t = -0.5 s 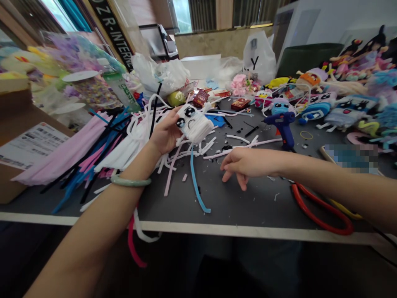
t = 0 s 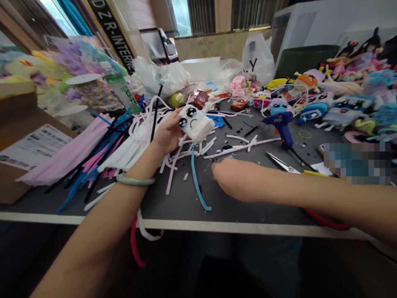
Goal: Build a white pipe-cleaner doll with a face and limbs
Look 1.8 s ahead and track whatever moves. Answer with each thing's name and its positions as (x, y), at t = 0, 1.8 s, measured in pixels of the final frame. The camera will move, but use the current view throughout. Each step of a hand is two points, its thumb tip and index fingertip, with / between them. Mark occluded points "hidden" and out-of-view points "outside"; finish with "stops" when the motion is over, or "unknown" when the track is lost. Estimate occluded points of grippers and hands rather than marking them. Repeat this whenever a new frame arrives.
white pipe-cleaner doll with a sad face: (196, 124) (232, 97)
left hand: (182, 115)/(188, 106) (229, 80)/(232, 80)
right hand: (223, 184)/(220, 186) (220, 165)/(217, 170)

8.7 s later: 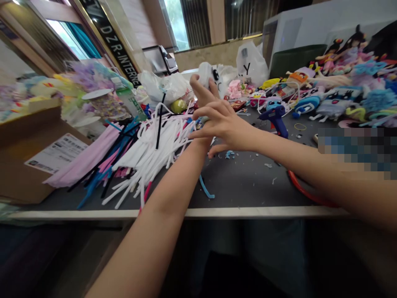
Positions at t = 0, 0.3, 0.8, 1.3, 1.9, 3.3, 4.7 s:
white pipe-cleaner doll with a sad face: (209, 79) (214, 77) (220, 81) hidden hidden hidden hidden
left hand: (217, 84)/(211, 74) (217, 80)/(203, 59) (227, 92)/(226, 73) (224, 100)/(222, 81) (227, 102)/(228, 84) (230, 105)/(232, 89) unknown
right hand: (205, 153)/(190, 137) (203, 159)/(190, 144) (202, 163)/(191, 147) (198, 162)/(193, 155) (202, 171)/(192, 151) (195, 157)/(194, 157) (195, 192)/(175, 174)

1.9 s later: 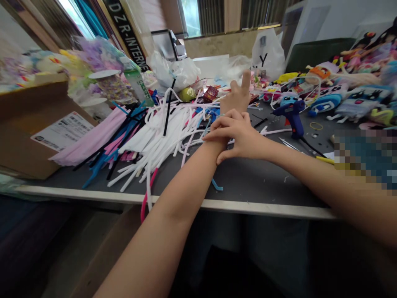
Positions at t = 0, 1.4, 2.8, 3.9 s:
right hand: (212, 161)/(203, 140) (207, 146)/(205, 146) (206, 181)/(186, 162) (196, 118)/(198, 115)

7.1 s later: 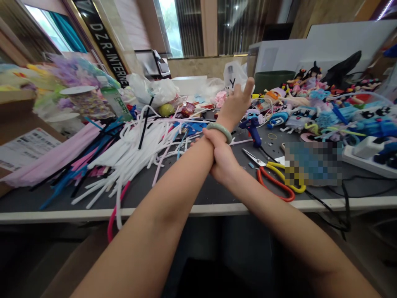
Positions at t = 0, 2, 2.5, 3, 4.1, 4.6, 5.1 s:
white pipe-cleaner doll with a sad face: (246, 88) hidden (258, 76) (239, 80) hidden (218, 137) (216, 138)
left hand: (246, 97)/(250, 80) (262, 82)/(281, 65) (254, 82)/(269, 65) (237, 87)/(247, 73) (237, 109)/(243, 94) (219, 124)/(221, 110) unknown
right hand: (204, 130)/(205, 136) (209, 133)/(213, 136) (196, 141)/(201, 134) (177, 173)/(181, 151) (222, 139)/(210, 120) (213, 140)/(208, 135) (222, 135)/(227, 136)

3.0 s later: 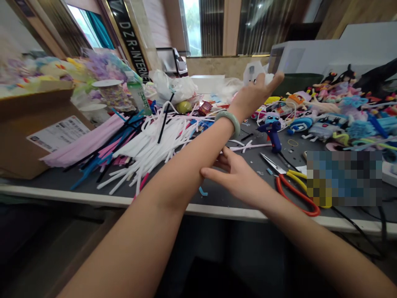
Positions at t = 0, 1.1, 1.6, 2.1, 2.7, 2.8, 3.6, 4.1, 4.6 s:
white pipe-cleaner doll with a sad face: (268, 80) hidden (238, 138) (236, 139) (234, 140) (233, 143) (240, 135) stops
left hand: (265, 88)/(277, 74) (261, 111)/(269, 95) (242, 125)/(245, 110) unknown
right hand: (201, 171)/(204, 149) (244, 141)/(234, 120) (239, 142)/(233, 135) (245, 136)/(248, 138) (238, 143)/(246, 133) (239, 143)/(246, 134) (246, 137)/(259, 121) stops

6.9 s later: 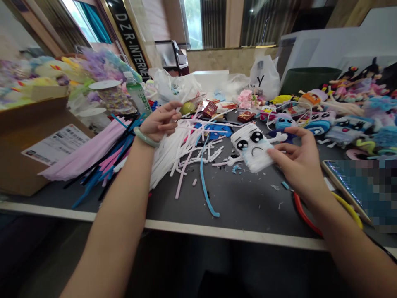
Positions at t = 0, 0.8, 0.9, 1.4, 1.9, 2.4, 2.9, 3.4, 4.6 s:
white pipe-cleaner doll with a sad face: (253, 147) (250, 207) (250, 208) (248, 199) (247, 199) (247, 199) (247, 199) (247, 199) (250, 213)
long white pipe cleaner: (180, 108) (178, 79) (183, 74) (198, 81) (208, 85) (203, 86) (178, 85) (150, 84) (264, 74)
left hand: (178, 112)/(184, 106) (180, 37)/(173, 13) (188, 36)/(180, 10) (216, 71)/(212, 60) (229, 84)/(227, 64) (216, 68)/outside (184, 77)/(180, 44) (188, 92)/(188, 90) (277, 101)/(298, 58)
right hand: (266, 151)/(285, 131) (265, 201)/(260, 183) (265, 201)/(259, 184) (264, 194)/(257, 178) (264, 195)/(252, 185) (269, 190)/(263, 186) (270, 188)/(265, 186) (270, 189)/(266, 187) (167, 177)/(178, 149)

